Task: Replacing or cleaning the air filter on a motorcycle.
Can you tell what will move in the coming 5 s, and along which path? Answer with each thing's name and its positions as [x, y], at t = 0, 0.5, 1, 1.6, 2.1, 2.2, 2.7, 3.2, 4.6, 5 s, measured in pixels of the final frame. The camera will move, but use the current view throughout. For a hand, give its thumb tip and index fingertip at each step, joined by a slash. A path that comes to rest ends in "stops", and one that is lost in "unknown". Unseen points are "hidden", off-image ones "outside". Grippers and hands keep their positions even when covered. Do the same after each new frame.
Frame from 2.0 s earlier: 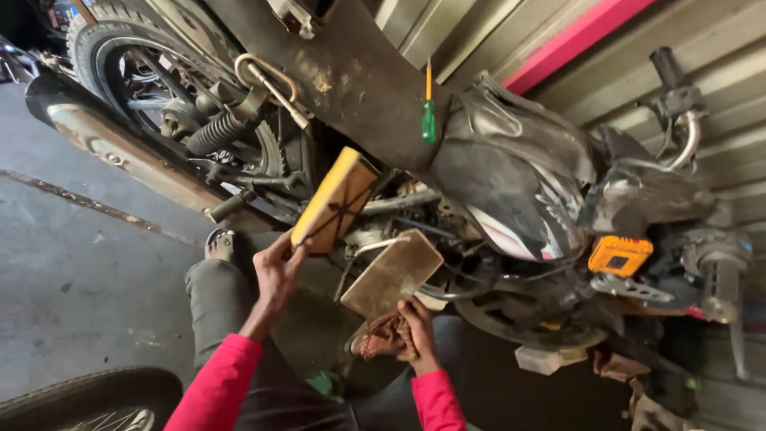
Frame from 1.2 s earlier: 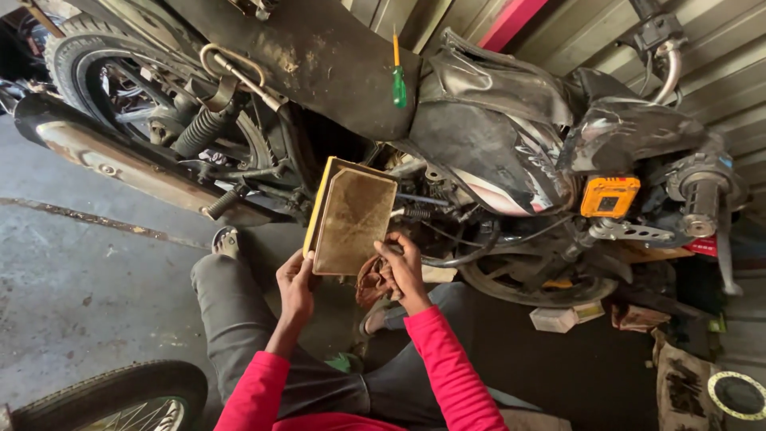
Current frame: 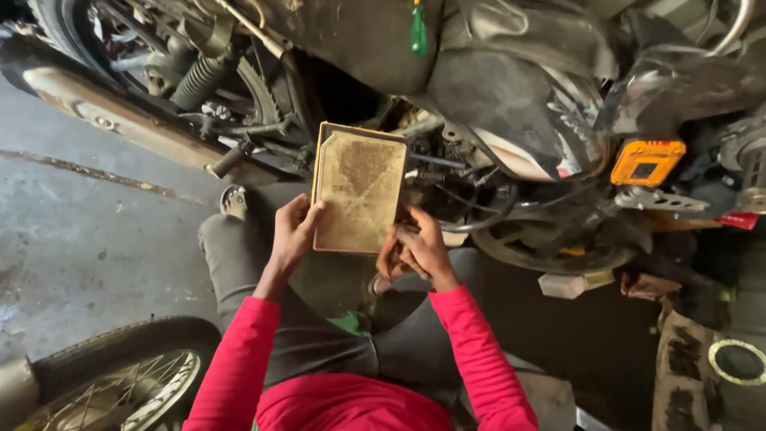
yellow foam air filter with black frame: [357, 187] [366, 162] [356, 165] [356, 170] [367, 190] [368, 194] [373, 187] [372, 172] [377, 173] [356, 177]
beige rectangular mesh screen: [360, 192] [370, 168] [377, 168] [420, 185] [408, 214] [401, 213] [377, 193] [377, 177] [378, 176] [361, 180]
reddish-brown rag: [393, 256] [410, 251] [408, 254] [455, 247] [503, 172] [494, 168] [476, 157] [409, 273] [411, 260] [385, 264]
left hand: [322, 201]/[318, 213] [322, 181]/[324, 196] [325, 180]/[329, 192] [315, 174]/[314, 193] [329, 185]/[339, 199] [333, 188]/[339, 205] [330, 188]/[337, 200] [326, 183]/[334, 196] [339, 186]/[324, 203] [322, 193]/[317, 187]
right hand: [394, 225]/[397, 207] [398, 222]/[410, 189] [402, 218]/[408, 216] [463, 216]/[463, 212] [467, 203]/[468, 209] [457, 200]/[460, 208] [437, 181]/[431, 181] [413, 224]/[406, 201] [404, 214]/[404, 207] [381, 211]/[385, 193]

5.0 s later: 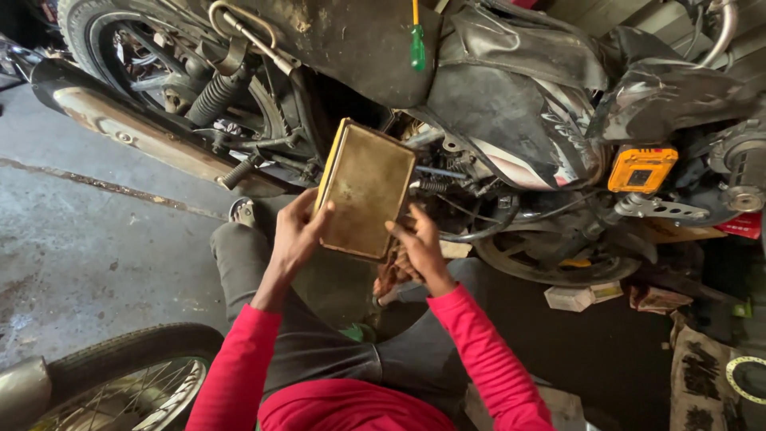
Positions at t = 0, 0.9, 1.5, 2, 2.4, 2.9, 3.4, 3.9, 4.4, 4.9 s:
yellow foam air filter with black frame: [363, 189] [317, 167] [317, 140] [322, 127] [325, 126] [323, 131] [312, 201] [318, 208] [324, 187] [332, 188]
beige rectangular mesh screen: [367, 192] [325, 168] [326, 142] [331, 130] [333, 128] [332, 133] [319, 202] [326, 208] [332, 189] [341, 190]
reddish-brown rag: [390, 274] [327, 242] [330, 217] [332, 206] [333, 202] [334, 209] [334, 272] [339, 281] [339, 261] [356, 244]
left hand: [330, 203]/[325, 198] [304, 162]/[292, 150] [313, 145]/[302, 131] [323, 132]/[310, 123] [325, 134]/[313, 121] [323, 141]/[311, 129] [314, 216]/[300, 202] [318, 221]/[306, 210] [321, 200]/[309, 188] [316, 204]/[302, 195]
right hand: [387, 222]/[391, 205] [336, 197]/[344, 173] [332, 172]/[337, 150] [334, 163]/[340, 147] [335, 162]/[341, 145] [336, 171]/[342, 154] [327, 236]/[326, 214] [333, 244]/[334, 224] [339, 221]/[342, 202] [361, 202]/[357, 191]

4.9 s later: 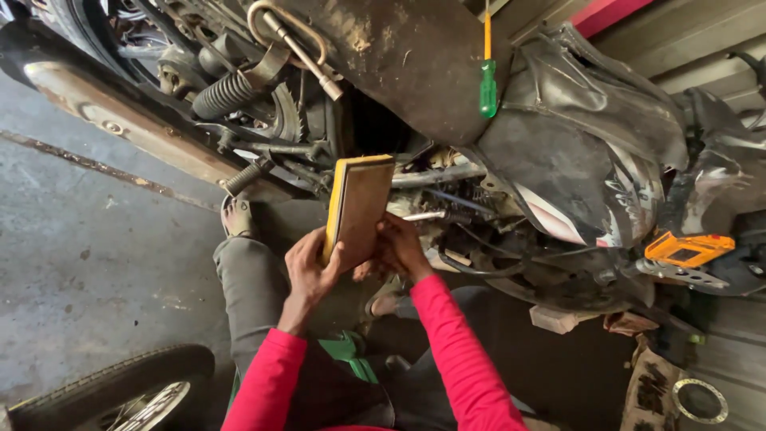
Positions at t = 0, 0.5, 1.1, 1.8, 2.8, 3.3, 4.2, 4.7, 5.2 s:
yellow foam air filter with black frame: [353, 212] [349, 211] [286, 216] [317, 228] [354, 143] [353, 143] [353, 144] [347, 143] [346, 144]
beige rectangular mesh screen: [363, 215] [356, 218] [298, 221] [326, 230] [361, 146] [359, 146] [359, 147] [355, 147] [353, 147]
reddish-brown rag: [369, 268] [396, 261] [388, 307] [350, 325] [361, 322] [357, 326] stops
left hand: [340, 238]/[325, 228] [349, 240]/[344, 229] [299, 242]/[291, 239] [325, 250]/[317, 248] [361, 169]/[352, 166] stops
right hand: [378, 224]/[374, 210] [390, 224]/[389, 210] [376, 272]/[367, 260] [350, 278]/[342, 280] [362, 287]/[355, 288] [360, 289]/[353, 291] [354, 288]/[347, 290] stops

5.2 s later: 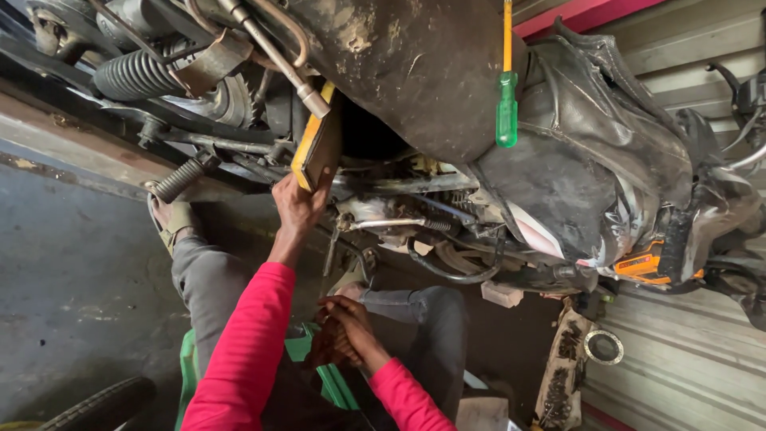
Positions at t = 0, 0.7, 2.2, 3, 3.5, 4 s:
yellow foam air filter with black frame: [314, 138] [306, 135] [324, 133] [329, 131] [330, 129] [323, 136]
beige rectangular mesh screen: [323, 142] [317, 141] [332, 137] [337, 133] [338, 132] [331, 137]
reddish-brown rag: [329, 345] [336, 268] [330, 236] [336, 234] [338, 231] hidden
left hand: [327, 170]/[317, 169] [321, 166]/[312, 167] [332, 160]/[318, 148] [338, 155]/[315, 152] [344, 153]/[311, 140] [318, 155]/[318, 146]
right hand: [329, 304]/[320, 304] [342, 230]/[343, 216] [335, 184]/[332, 175] [329, 199]/[338, 186] [338, 190]/[346, 179] [334, 167]/[334, 158]

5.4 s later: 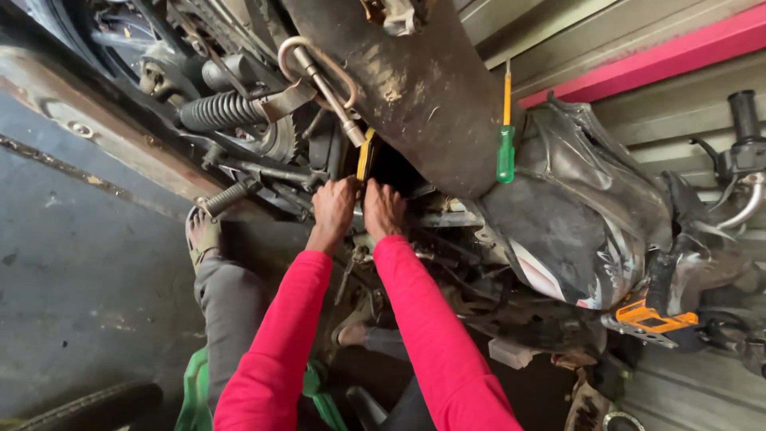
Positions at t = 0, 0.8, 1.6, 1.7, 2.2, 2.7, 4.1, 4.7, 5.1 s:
yellow foam air filter with black frame: [365, 160] [364, 156] [365, 174] [365, 176] [367, 175] [362, 172] [369, 169] stops
beige rectangular mesh screen: [372, 162] [371, 158] [372, 176] [371, 179] [373, 178] [368, 174] hidden hidden hidden
left hand: [355, 183]/[358, 182] [352, 184]/[356, 180] [356, 202]/[355, 204] [357, 202]/[359, 206] [360, 199]/[362, 208] [370, 200]/[354, 189] [364, 193]/[361, 181] [364, 197]/[363, 178] [367, 200]/[360, 178]
right hand: [370, 190]/[370, 183] [372, 194]/[373, 179] [363, 208]/[377, 207] [362, 207]/[376, 208] [366, 204]/[376, 206] [374, 208]/[374, 201] [373, 177]/[383, 183] [368, 177]/[376, 176] [367, 177]/[375, 181]

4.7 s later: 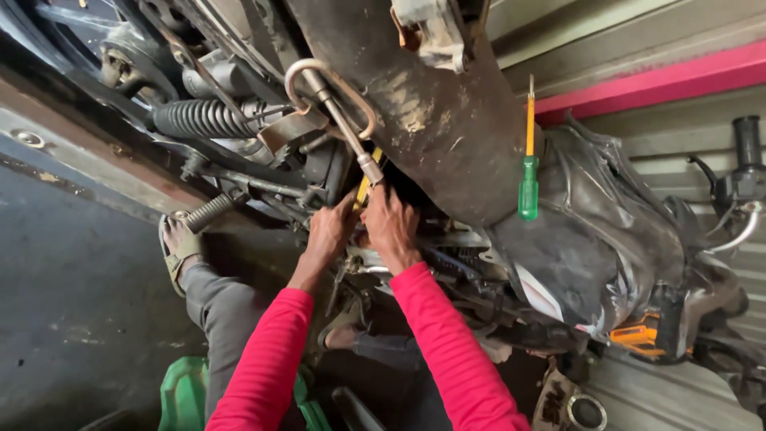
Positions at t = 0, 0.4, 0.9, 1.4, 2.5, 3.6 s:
beige rectangular mesh screen: hidden hidden [373, 181] [367, 214] [362, 210] [382, 278]
reddish-brown rag: [361, 237] [360, 239] [357, 234] [357, 269] [348, 258] [366, 338]
left hand: [359, 210]/[357, 190] [361, 212]/[354, 189] [360, 211]/[352, 188] [360, 203]/[352, 190] [362, 199]/[349, 193] [369, 186]/[351, 184]
right hand: [366, 193]/[373, 190] [365, 194]/[373, 197] [365, 188]/[374, 192] [371, 226]/[376, 235] [359, 217]/[364, 222] [395, 307]/[397, 311]

